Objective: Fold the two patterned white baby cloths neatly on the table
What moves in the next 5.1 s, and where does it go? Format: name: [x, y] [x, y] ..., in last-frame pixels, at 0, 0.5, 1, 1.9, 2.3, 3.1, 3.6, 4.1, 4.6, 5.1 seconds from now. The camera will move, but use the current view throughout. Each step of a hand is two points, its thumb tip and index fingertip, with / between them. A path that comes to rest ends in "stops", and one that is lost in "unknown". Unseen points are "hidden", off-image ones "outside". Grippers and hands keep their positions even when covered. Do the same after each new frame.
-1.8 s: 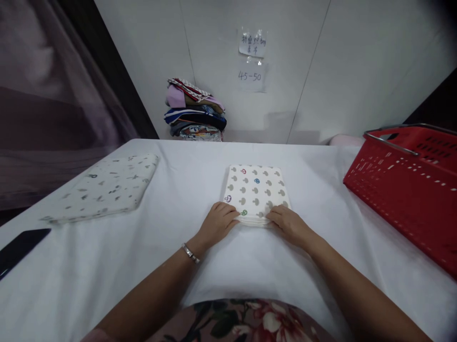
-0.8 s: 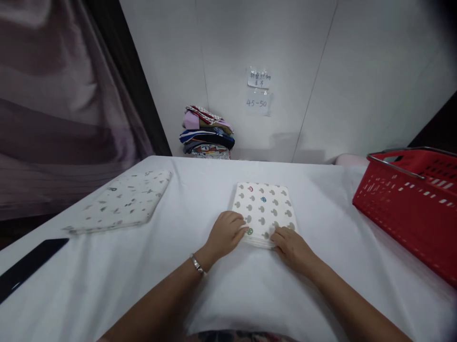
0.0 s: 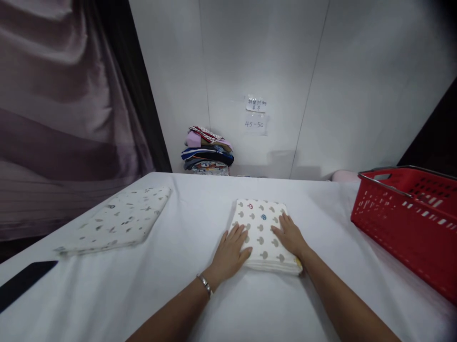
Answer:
left hand: [248, 249]/[249, 232] [251, 222]/[245, 211] [242, 217]/[234, 212] [251, 219]/[248, 219] [254, 220]/[250, 219] [232, 221]/[227, 217] [234, 223]/[228, 221] [230, 222]/[231, 224] [226, 211]/[227, 218] [232, 209]/[230, 214]
right hand: [273, 226]/[278, 216] [273, 228]/[279, 217] [282, 224]/[293, 215] [278, 220]/[269, 197] [253, 226]/[257, 199] [279, 224]/[286, 212] [267, 227]/[265, 214] [228, 272]/[229, 245] [231, 273]/[226, 252] [227, 273]/[223, 257]

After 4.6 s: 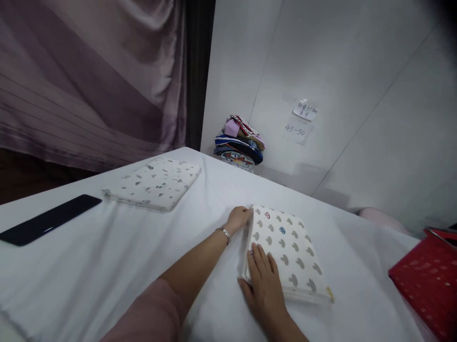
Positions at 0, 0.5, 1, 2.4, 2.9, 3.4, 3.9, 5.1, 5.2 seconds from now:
mushroom-patterned white cloth: [285, 249] [284, 249] [283, 248] [287, 247] [284, 245] [284, 249] [302, 264] [301, 266] [298, 264]
left hand: [252, 210]/[250, 217] [255, 210]/[252, 214] [253, 208]/[250, 211] [284, 251]/[283, 236] [283, 257]/[283, 243] [270, 239]/[267, 229] [281, 258]/[279, 251] [280, 234]/[270, 223] [276, 234]/[267, 222]
right hand: [247, 277]/[247, 253] [243, 275]/[242, 257] [243, 277]/[240, 259] [321, 269]/[321, 278] [314, 271]/[316, 262] [315, 268]/[317, 273] [343, 262]/[339, 257] [342, 271]/[348, 260] [336, 268]/[345, 258]

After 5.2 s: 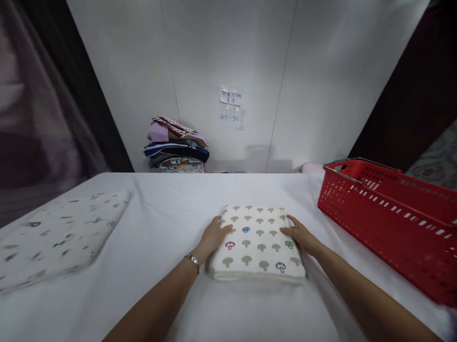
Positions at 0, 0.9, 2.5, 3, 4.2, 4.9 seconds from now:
mushroom-patterned white cloth: [256, 240] [250, 246] [244, 224] [250, 230] [240, 232] [241, 234]
left hand: [231, 226]/[222, 218] [221, 228]/[218, 211] [227, 230]/[220, 224] [229, 232]/[216, 217] [237, 267]/[238, 266] [236, 268]/[238, 267]
right hand: [281, 228]/[288, 215] [261, 225]/[263, 216] [268, 205]/[265, 200] [267, 217]/[266, 213] [263, 262]/[257, 260] [264, 260]/[262, 265]

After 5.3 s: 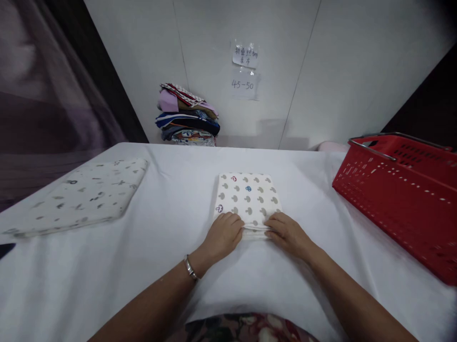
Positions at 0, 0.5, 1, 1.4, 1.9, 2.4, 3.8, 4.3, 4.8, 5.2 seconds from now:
left hand: [242, 228]/[243, 230] [242, 232]/[242, 235] [247, 237]/[245, 234] [246, 231]/[244, 233] [248, 236]/[248, 233] [246, 241]/[247, 237] [219, 238]/[219, 232] [207, 231]/[213, 232] [213, 233]/[210, 233] [230, 240]/[229, 234]
right hand: [269, 232]/[264, 227] [271, 229]/[268, 232] [269, 234]/[269, 235] [272, 230]/[269, 234] [271, 232]/[267, 235] [270, 240]/[267, 238] [273, 240]/[269, 242] stops

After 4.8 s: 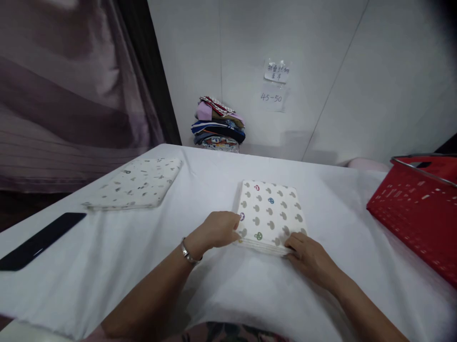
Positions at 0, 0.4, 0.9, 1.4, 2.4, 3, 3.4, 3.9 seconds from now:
left hand: [237, 233]/[234, 232] [251, 243]/[250, 237] [256, 245]/[257, 242] [262, 234]/[252, 236] [256, 226]/[256, 210] [255, 229]/[257, 212] unknown
right hand: [295, 253]/[291, 254] [296, 253]/[290, 253] [297, 254]/[290, 254] [297, 255]/[289, 253] [294, 255]/[287, 252] [258, 177]/[258, 164] [235, 190]/[237, 182] [249, 182]/[252, 173]

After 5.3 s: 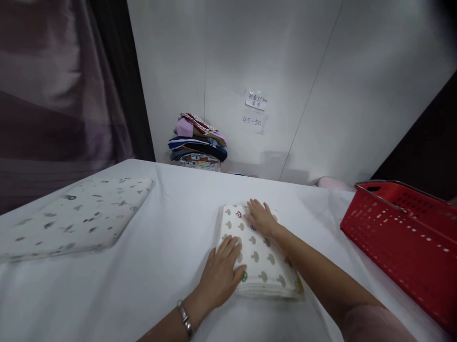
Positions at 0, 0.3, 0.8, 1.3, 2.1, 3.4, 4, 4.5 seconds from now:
mushroom-patterned white cloth: [256, 248] [256, 247] [254, 249] [256, 247] [270, 249] stops
left hand: [241, 266]/[242, 245] [241, 266]/[242, 245] [241, 266]/[242, 245] [242, 266]/[243, 245] [244, 269]/[237, 251] [225, 222]/[231, 211] [226, 221]/[232, 209] [226, 219]/[234, 215]
right hand: [244, 217]/[246, 205] [248, 219]/[249, 208] [225, 231]/[224, 216] [259, 231]/[258, 218] [291, 239]/[294, 225] [258, 310]/[244, 286] [258, 309]/[242, 291] [258, 306]/[243, 290]

